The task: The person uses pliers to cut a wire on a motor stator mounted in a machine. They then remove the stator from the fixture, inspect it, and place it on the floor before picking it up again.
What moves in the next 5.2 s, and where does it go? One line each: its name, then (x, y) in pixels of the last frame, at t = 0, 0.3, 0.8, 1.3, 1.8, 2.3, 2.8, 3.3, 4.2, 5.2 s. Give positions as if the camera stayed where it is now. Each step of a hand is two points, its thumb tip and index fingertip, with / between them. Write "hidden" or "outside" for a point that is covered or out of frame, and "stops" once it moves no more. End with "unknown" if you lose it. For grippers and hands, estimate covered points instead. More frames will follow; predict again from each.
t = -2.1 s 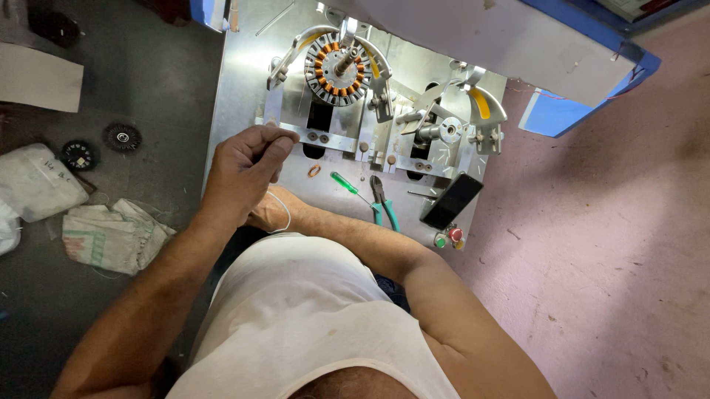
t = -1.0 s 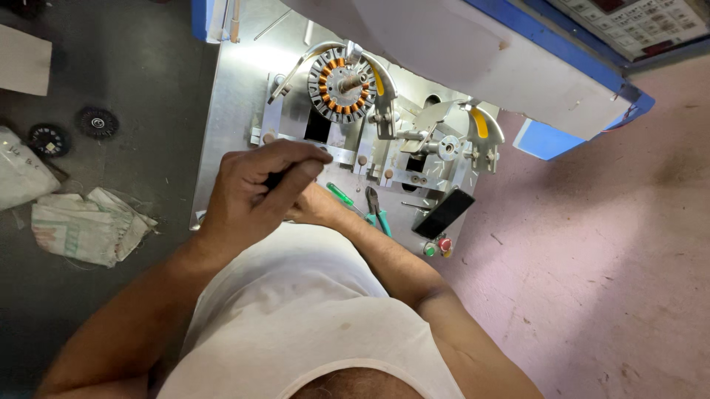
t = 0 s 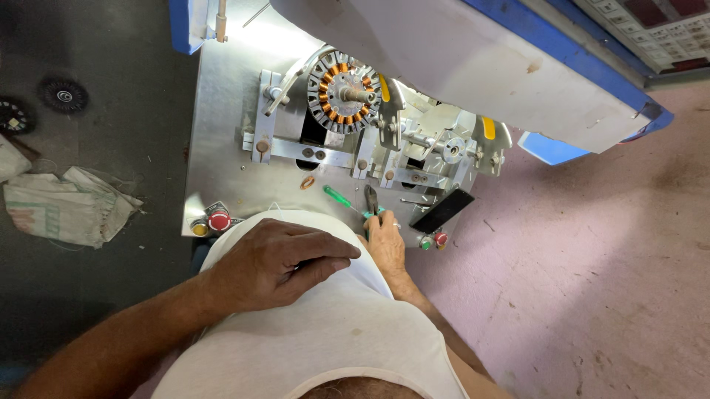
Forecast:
teal-handled cutting pliers: (373, 211) (373, 215) (389, 225) (398, 201) (376, 176) (373, 169) (374, 161) (373, 161) (366, 175) (353, 201)
left hand: (343, 268)/(353, 257) (341, 268)/(351, 256) (338, 268)/(348, 255) (337, 269)/(347, 256) (332, 273)/(342, 259) (332, 273)/(343, 260) (332, 274)/(343, 260) (332, 276)/(343, 263) (333, 284)/(342, 274) (332, 287)/(341, 276)
right hand: (355, 239)/(368, 226) (361, 239)/(378, 230) (383, 239)/(396, 240) (390, 219)/(388, 214) (379, 197)/(372, 193) (375, 186)/(368, 184) (378, 178)/(367, 177) (376, 178)/(369, 185) (363, 196)/(376, 199) (354, 224)/(358, 207)

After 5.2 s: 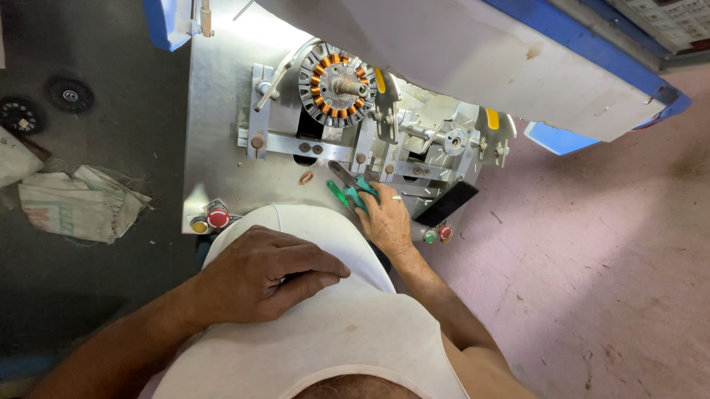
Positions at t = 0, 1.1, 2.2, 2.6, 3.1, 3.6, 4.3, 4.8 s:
left hand: (331, 285)/(340, 275) (326, 259)/(332, 255) (226, 153)/(200, 119) (232, 162)/(201, 125) (236, 163)/(208, 128) (235, 163)/(210, 128) stops
right hand: (357, 210)/(360, 193) (458, 323)/(463, 322) (381, 271)/(382, 268) (386, 310)/(388, 308) (386, 269)/(391, 270) (363, 115)/(354, 105) (346, 82)/(342, 86) (333, 83)/(341, 78)

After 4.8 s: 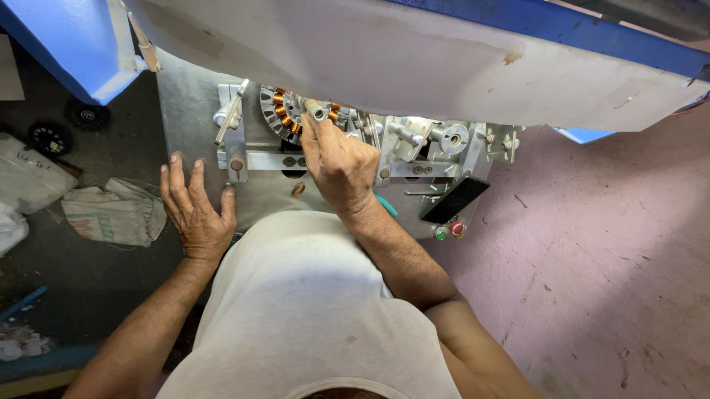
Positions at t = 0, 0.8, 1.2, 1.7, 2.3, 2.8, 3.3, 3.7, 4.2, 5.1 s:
right hand: (302, 120)/(310, 114) (320, 156)/(328, 154) (335, 176)/(341, 175) (333, 184)/(340, 184) stops

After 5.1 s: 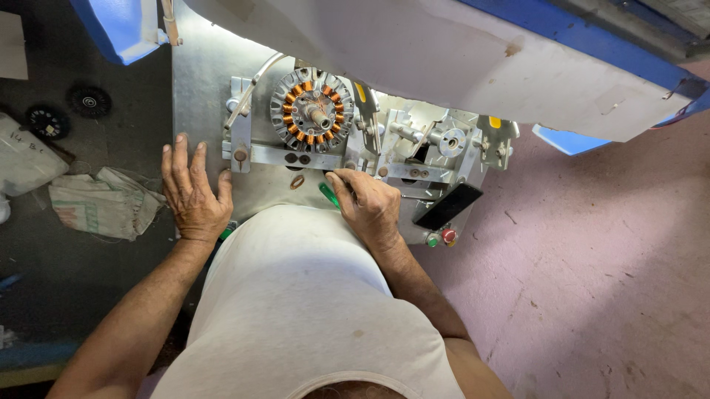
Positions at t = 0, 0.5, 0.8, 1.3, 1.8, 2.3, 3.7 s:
copper-wound motor stator: (312, 111) (312, 111) (273, 122) (262, 117) (260, 119) (260, 120) (255, 130)
left hand: (229, 175)/(202, 145) (248, 159)/(246, 137) (240, 105)/(260, 78) (233, 95)/(256, 75) (239, 97)/(257, 83) (236, 98)/(257, 82) (306, 165)/(256, 68)
right hand: (328, 176)/(336, 176) (332, 93)/(335, 80) (287, 54)/(285, 42) (303, 67)/(294, 54) (285, 71)/(297, 60) (291, 74)/(305, 64) (388, 11)/outside

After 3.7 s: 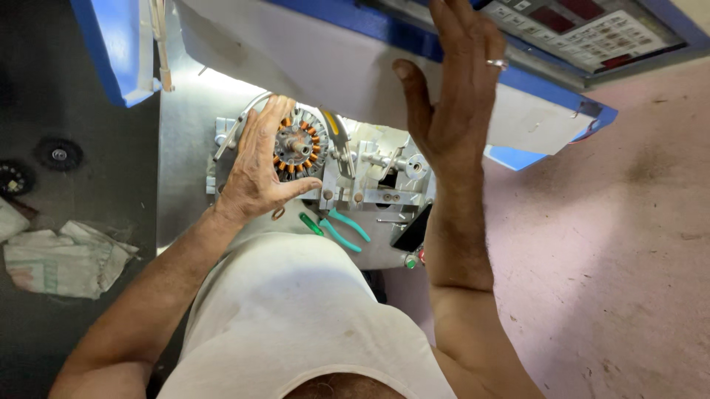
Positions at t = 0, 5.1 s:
copper-wound motor stator: (294, 142) (301, 122)
left hand: (319, 189)/(285, 107) (318, 164)/(302, 138)

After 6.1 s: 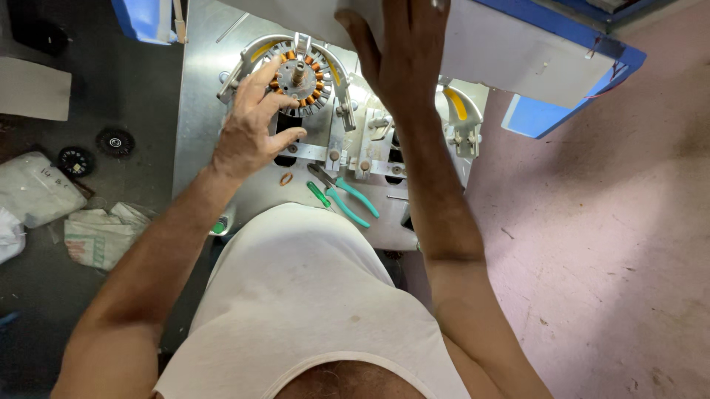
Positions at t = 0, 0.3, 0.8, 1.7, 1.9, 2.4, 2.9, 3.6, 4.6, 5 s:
left hand: (303, 136)/(292, 109) (222, 195)/(200, 181) (209, 221)/(198, 208) (192, 225)/(194, 203) (188, 227)/(193, 206) (188, 226)/(192, 203) (244, 119)/(244, 111) (275, 95)/(281, 82) (266, 102)/(258, 104) (266, 104)/(258, 104)

